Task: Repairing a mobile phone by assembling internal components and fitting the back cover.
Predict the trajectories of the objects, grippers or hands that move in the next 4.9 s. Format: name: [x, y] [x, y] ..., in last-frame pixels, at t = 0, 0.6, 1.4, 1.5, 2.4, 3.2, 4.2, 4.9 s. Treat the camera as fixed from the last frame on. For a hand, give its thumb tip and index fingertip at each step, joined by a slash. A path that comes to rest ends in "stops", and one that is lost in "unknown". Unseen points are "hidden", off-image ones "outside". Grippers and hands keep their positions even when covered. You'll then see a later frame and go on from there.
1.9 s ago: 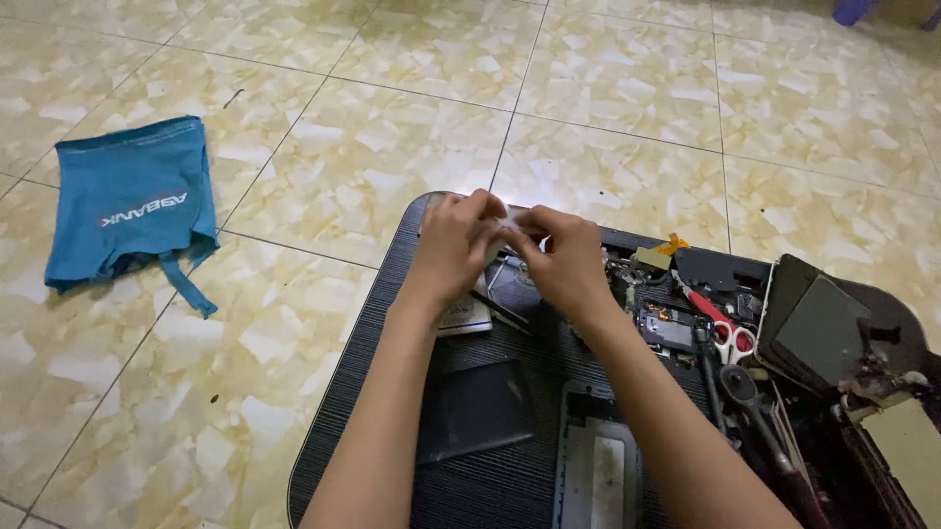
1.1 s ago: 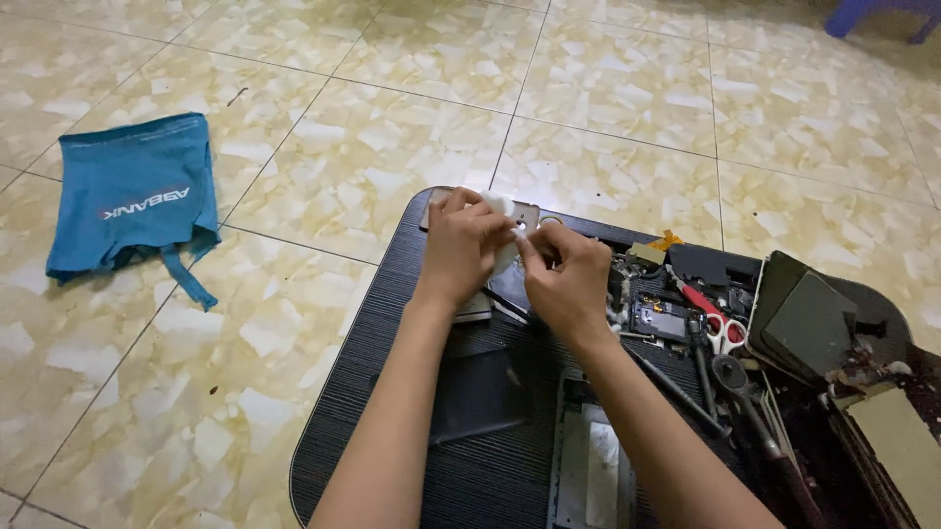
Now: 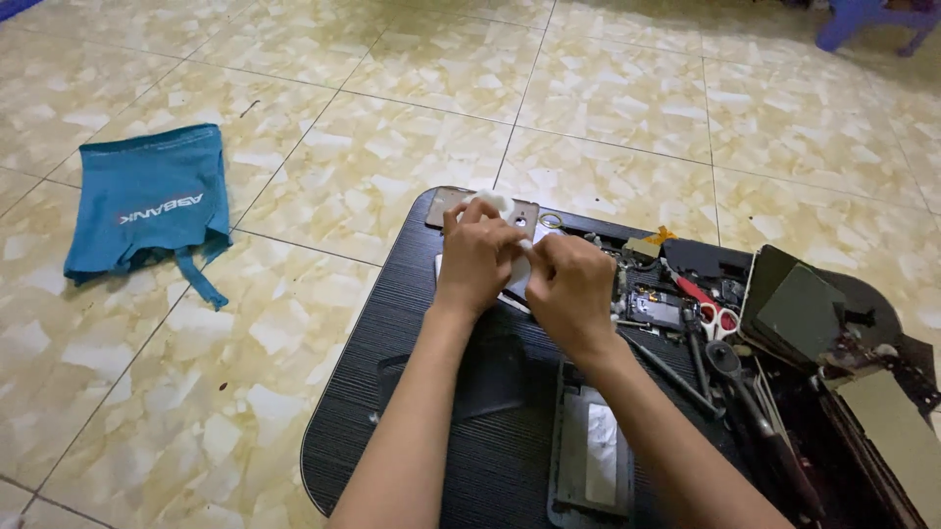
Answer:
large white cotton wad: [497, 232] [492, 226] [493, 230] [493, 230] [468, 233] [480, 282] [493, 449] [493, 449]
small cotton tuft: hidden hidden hidden hidden [568, 263] [608, 305] [604, 432] [600, 439]
left hand: [525, 247]/[529, 242] [541, 244]/[546, 244] [550, 248]/[559, 245] [549, 248]/[558, 244] [480, 257]/[478, 246] [502, 288]/[490, 235] [555, 429]/[568, 409] [557, 429]/[567, 413]
right hand: [529, 243]/[536, 266] [548, 250]/[543, 260] [561, 254]/[555, 261] [561, 254]/[554, 262] [572, 265]/[564, 266] [607, 307]/[610, 305] [604, 452]/[600, 435] [606, 452]/[605, 446]

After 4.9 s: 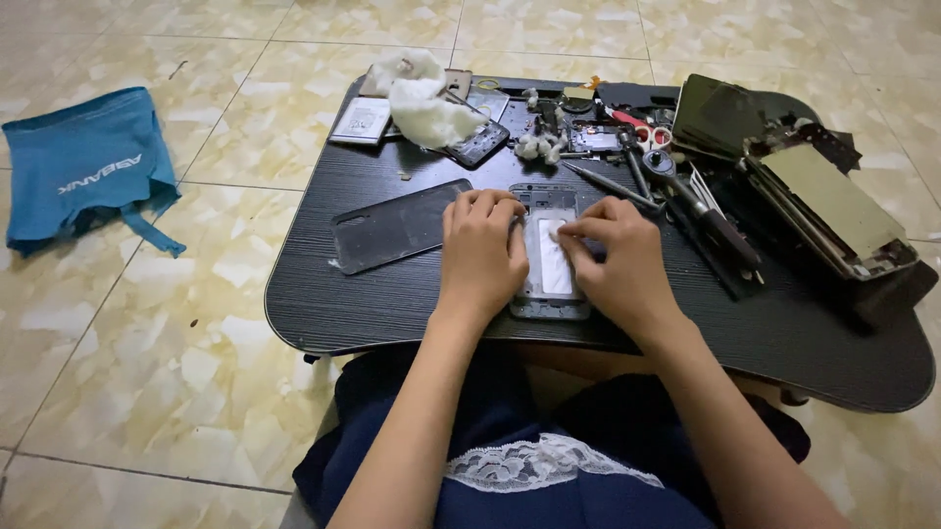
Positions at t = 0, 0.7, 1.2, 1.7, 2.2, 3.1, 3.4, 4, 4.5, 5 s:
small cotton tuft: [554, 232] [532, 232] [537, 246] [540, 247] [540, 246] [530, 212] [549, 199] [555, 200] [558, 203] [543, 201]
left hand: [517, 229]/[524, 218] [515, 243]/[526, 229] [524, 254]/[529, 222] stops
right hand: [561, 242]/[560, 239] [555, 262]/[543, 234] [551, 273]/[536, 255] [549, 280]/[544, 256] [553, 290]/[546, 253] [533, 246]/[533, 219] [550, 231]/[557, 206] [559, 230]/[556, 214] [560, 209]/[571, 195] [542, 199]/[539, 192]

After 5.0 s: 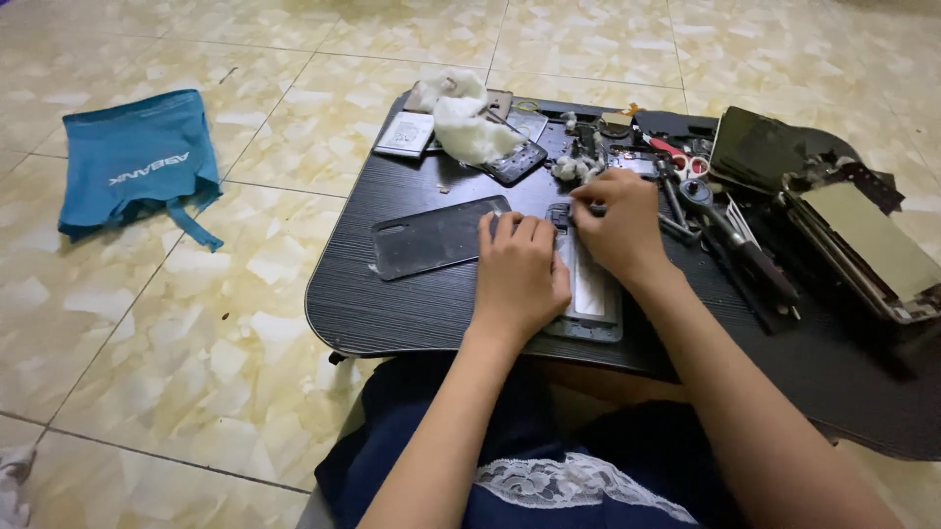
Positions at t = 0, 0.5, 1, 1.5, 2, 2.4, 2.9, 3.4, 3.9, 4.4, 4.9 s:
small cotton tuft: [575, 206] [572, 208] [578, 210] [584, 212] [590, 213] [603, 209] [619, 205] [637, 200] [600, 241] [606, 269] [597, 276]
left hand: [554, 261]/[552, 236] [554, 263]/[552, 238] [552, 264]/[548, 220] [552, 267]/[544, 201] [548, 264]/[543, 201] [549, 262]/[551, 209] [552, 261]/[556, 232] stops
right hand: [574, 203]/[570, 197] [577, 207]/[570, 206] [561, 215]/[553, 221] [563, 213]/[556, 220] [597, 225]/[595, 226] [642, 231]/[639, 228] [638, 229]/[636, 222] [649, 200]/[643, 192] [613, 252]/[609, 247] [614, 267]/[611, 266] [599, 274]/[601, 273]

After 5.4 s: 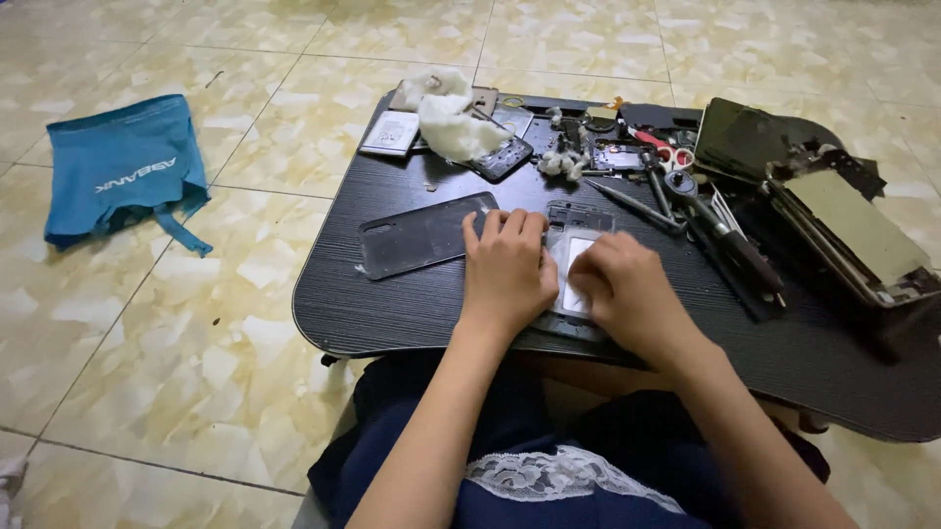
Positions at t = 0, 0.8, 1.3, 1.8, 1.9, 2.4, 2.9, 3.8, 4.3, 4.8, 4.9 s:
small cotton tuft: [583, 256] [584, 236] [555, 259] hidden hidden hidden hidden hidden [578, 232] [593, 233] [576, 225]
left hand: [540, 257]/[543, 231] [542, 254]/[546, 232] [520, 243]/[530, 220] [523, 249]/[528, 226] [520, 246]/[528, 224] [518, 246]/[530, 228] [517, 244]/[528, 228] [520, 250]/[532, 235] [586, 238]/[591, 219] [577, 234]/[581, 243] [570, 223]/[574, 233]
right hand: [573, 280]/[574, 283] [586, 235]/[590, 236] [558, 262]/[562, 260] [546, 254]/[549, 258] [546, 268]/[550, 269] [551, 238]/[556, 237] [563, 313]/[566, 317] [592, 287]/[594, 286] [581, 239]/[584, 237] [612, 233]/[604, 224] [602, 241]/[603, 226]

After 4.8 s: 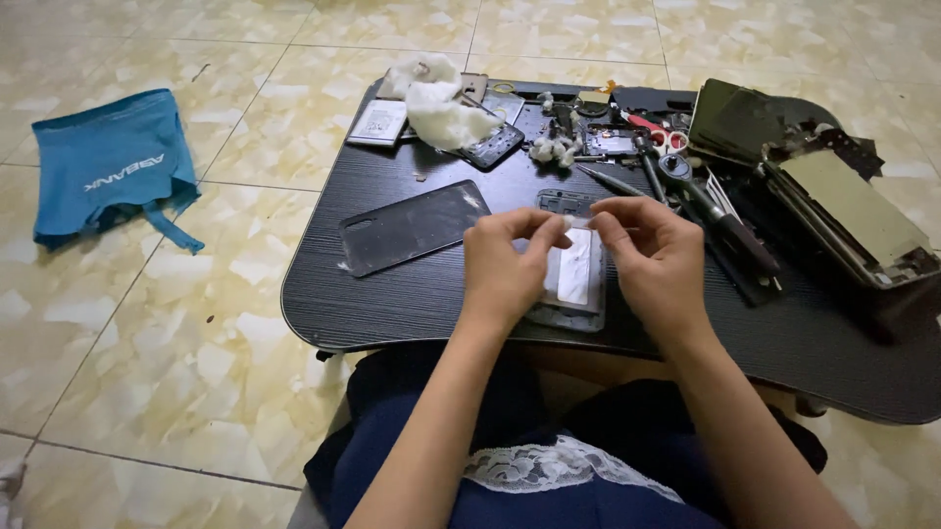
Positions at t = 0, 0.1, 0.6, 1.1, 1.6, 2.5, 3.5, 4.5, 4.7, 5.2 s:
small cotton tuft: [578, 220] [560, 213] [574, 226] [588, 225] [587, 279] [579, 222] [541, 228] [664, 225] stops
silver-blue Samsung phone body: [568, 262] [568, 262] [568, 262] [568, 262] [568, 262] [568, 262] [568, 262] [573, 256] [571, 254] [560, 208]
left hand: [562, 222]/[566, 231] [554, 211]/[559, 221] [554, 220]/[563, 223] [554, 258]/[552, 220] [555, 258]/[552, 221] [558, 260]/[534, 213] [552, 270]/[511, 203] [626, 265]/[527, 227] [612, 255]/[531, 228] [518, 171]/[574, 189]
right hand: [597, 220]/[589, 211] [587, 228]/[588, 213] [582, 229]/[583, 226] [595, 223]/[592, 221] [593, 278]/[594, 281] [588, 222]/[587, 219] [551, 234]/[550, 231] [668, 226]/[671, 221] stops

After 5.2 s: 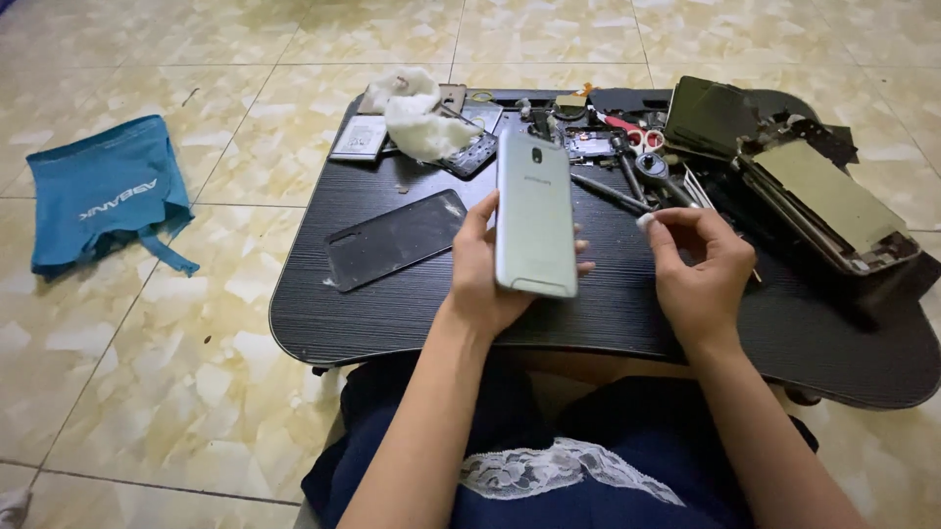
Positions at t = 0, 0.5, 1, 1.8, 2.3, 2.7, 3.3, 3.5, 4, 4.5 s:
small cotton tuft: [645, 222] [554, 267] [549, 261] [516, 274] [513, 262] [510, 230] [488, 241] [489, 212] [534, 191] [534, 207]
silver-blue Samsung phone body: [535, 215] [537, 234] [537, 238] [530, 237] [532, 240] stops
left hand: [494, 180]/[551, 194] [462, 202]/[547, 197] [464, 205]/[547, 199] [458, 203]/[544, 210] [455, 205]/[542, 212] [457, 218]/[535, 221] [455, 214]/[528, 215] [454, 215]/[533, 208] [465, 216]/[537, 208] [465, 216]/[538, 208]
right hand: [652, 224]/[651, 216] [559, 261]/[562, 259] [555, 265]/[554, 260] [527, 279]/[526, 275] [523, 264]/[520, 259] [519, 235]/[514, 231] [505, 248]/[488, 236] [502, 218]/[486, 213] [545, 201]/[535, 196] [549, 222]/[524, 215]

